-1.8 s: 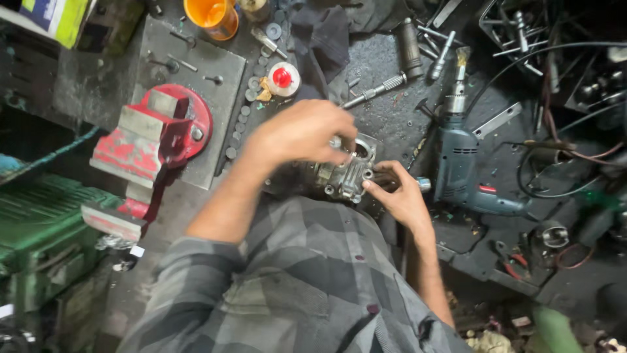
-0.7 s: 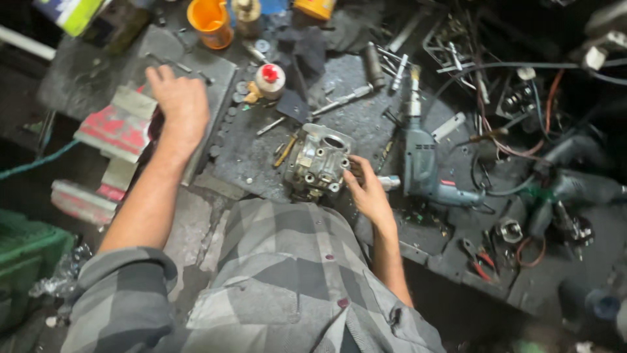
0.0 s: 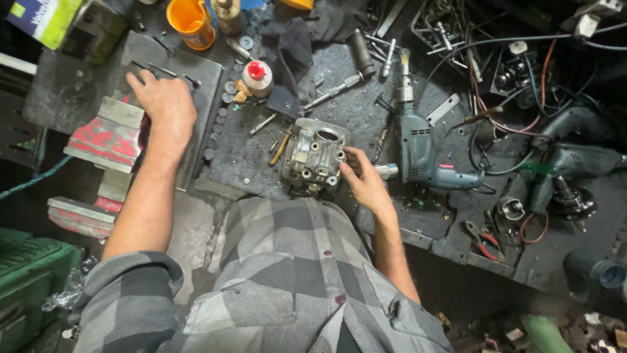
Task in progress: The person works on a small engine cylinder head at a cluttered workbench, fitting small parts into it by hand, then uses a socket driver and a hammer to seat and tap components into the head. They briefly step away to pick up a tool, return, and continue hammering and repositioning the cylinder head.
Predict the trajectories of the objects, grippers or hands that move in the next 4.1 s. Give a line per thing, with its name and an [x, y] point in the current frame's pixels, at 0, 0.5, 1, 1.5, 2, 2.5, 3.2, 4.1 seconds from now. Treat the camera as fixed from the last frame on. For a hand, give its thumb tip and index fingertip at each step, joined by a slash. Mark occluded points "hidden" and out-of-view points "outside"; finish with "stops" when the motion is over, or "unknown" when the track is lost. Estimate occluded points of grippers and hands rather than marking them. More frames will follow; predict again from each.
small metal valve guide: hidden hidden hidden hidden [301, 172] [343, 169] [346, 153] [354, 160]
left hand: [178, 95]/[175, 94] [186, 100]/[174, 90] [192, 102]/[175, 89] [203, 103]/[178, 89] [298, 177]/[294, 169] [343, 176]/[341, 162] [336, 160]/[343, 148] [348, 167]/[351, 144]
right hand: [341, 167]/[344, 151] [341, 162]/[343, 146] [342, 163]/[346, 147] [341, 166]/[346, 147] [336, 179]/[335, 170] [346, 177]/[344, 172] [369, 164]/[365, 164] [357, 166]/[356, 162]

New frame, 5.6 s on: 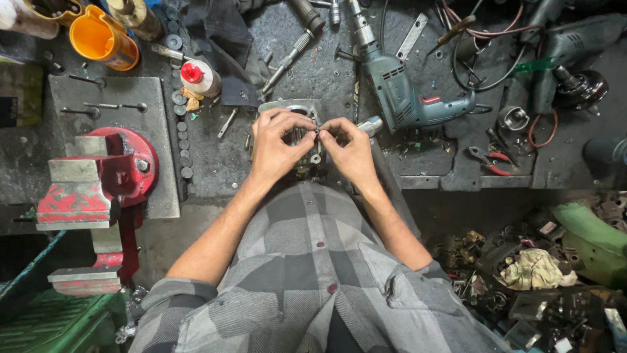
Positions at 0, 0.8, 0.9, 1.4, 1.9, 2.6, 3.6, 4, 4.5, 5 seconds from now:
left hand: [314, 137]/[311, 128] [315, 136]/[309, 130] [315, 137]/[309, 131] [314, 136]/[310, 130] [315, 136]/[310, 130] [315, 136]/[309, 130] [315, 131]/[308, 126] [312, 132]/[304, 118] [315, 130]/[298, 111] [312, 131]/[307, 112]

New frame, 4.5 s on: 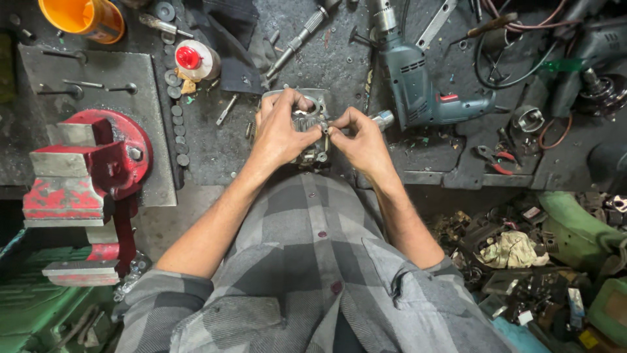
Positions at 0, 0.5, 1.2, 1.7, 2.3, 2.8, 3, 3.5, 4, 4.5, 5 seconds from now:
small metal valve guide: [326, 131] [325, 132] [329, 142] [315, 132] [305, 90] [308, 97] [308, 99] [305, 106] hidden hidden hidden
left hand: [320, 130]/[302, 108] [317, 132]/[313, 111] [320, 154]/[323, 133] [310, 139]/[312, 122] [300, 92]/[303, 81] [299, 85]/[295, 88] [300, 85]/[297, 89] [289, 62]/[286, 49] [306, 33]/[299, 14] [324, 119]/[322, 106] [333, 129]/[331, 116]
right hand: [331, 131]/[336, 130] [328, 131]/[331, 125] [333, 148]/[339, 135] [322, 139]/[324, 126] [361, 77]/[362, 70] [366, 61]/[366, 56] [369, 61]/[368, 56] [360, 90]/[359, 82] [340, 158]/[337, 149] [327, 149]/[334, 122] [322, 143]/[334, 115]

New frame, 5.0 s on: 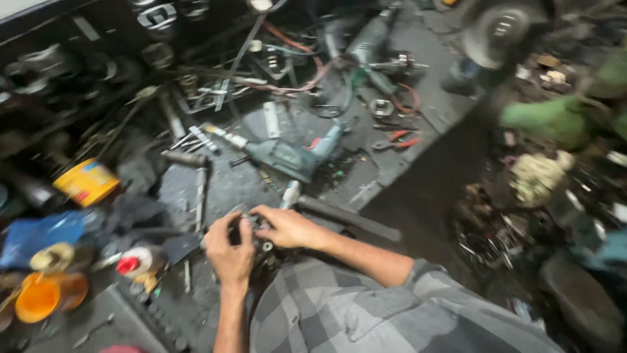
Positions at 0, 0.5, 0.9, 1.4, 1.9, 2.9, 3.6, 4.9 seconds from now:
dark grey cloth rag: [147, 224] [147, 224] [130, 212] [81, 131] [140, 148] [140, 148] hidden hidden
left hand: [245, 220]/[237, 214] [220, 218]/[211, 212] [167, 211]/[153, 212] [118, 135]/[73, 125] [226, 222]/[215, 216] outside outside unknown
right hand: [259, 235]/[252, 212] [268, 255]/[238, 222] [273, 249]/[246, 219] [303, 246]/[287, 239] [325, 218]/[314, 216] outside outside outside

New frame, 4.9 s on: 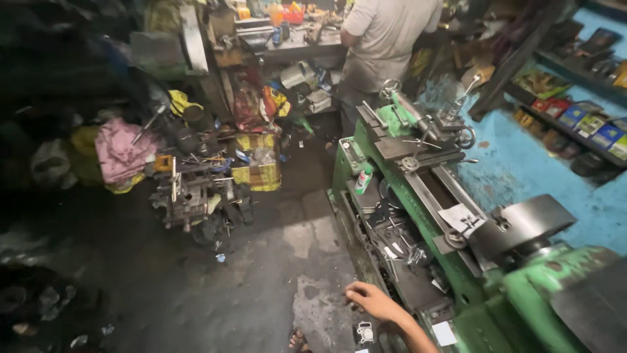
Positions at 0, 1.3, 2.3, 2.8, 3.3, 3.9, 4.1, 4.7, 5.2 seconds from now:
steel driver punch: hidden hidden hidden outside [286, 19] outside [253, 48] [224, 122] [141, 247]
right hand: [349, 294]/[344, 294] [307, 92]/[305, 95] [317, 21]/[320, 19] [319, 3]/[317, 6] [287, 21]/[286, 21] outside [257, 49]/[258, 58] [221, 125]/[226, 132] [145, 256]/[154, 258]

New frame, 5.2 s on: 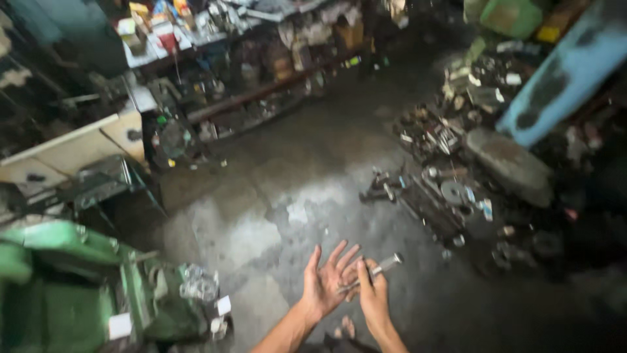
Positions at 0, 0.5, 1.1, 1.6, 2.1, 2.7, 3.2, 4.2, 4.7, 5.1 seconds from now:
steel driver punch: [372, 274] [319, 186] [306, 27] [267, 38] outside outside outside outside outside [214, 6]
left hand: [319, 245]/[351, 238] [279, 175]/[293, 168] [248, 83]/[261, 79] [242, 37]/[255, 38] [218, 25]/[228, 24] [185, 12]/[191, 4] outside outside outside [215, 7]/[213, 5]
right hand: [358, 265]/[352, 269] [307, 191]/[310, 189] [294, 34]/[300, 26] [263, 41]/[263, 40] outside outside outside [248, 13]/[248, 14] [247, 11]/[249, 12] [245, 18]/[249, 14]

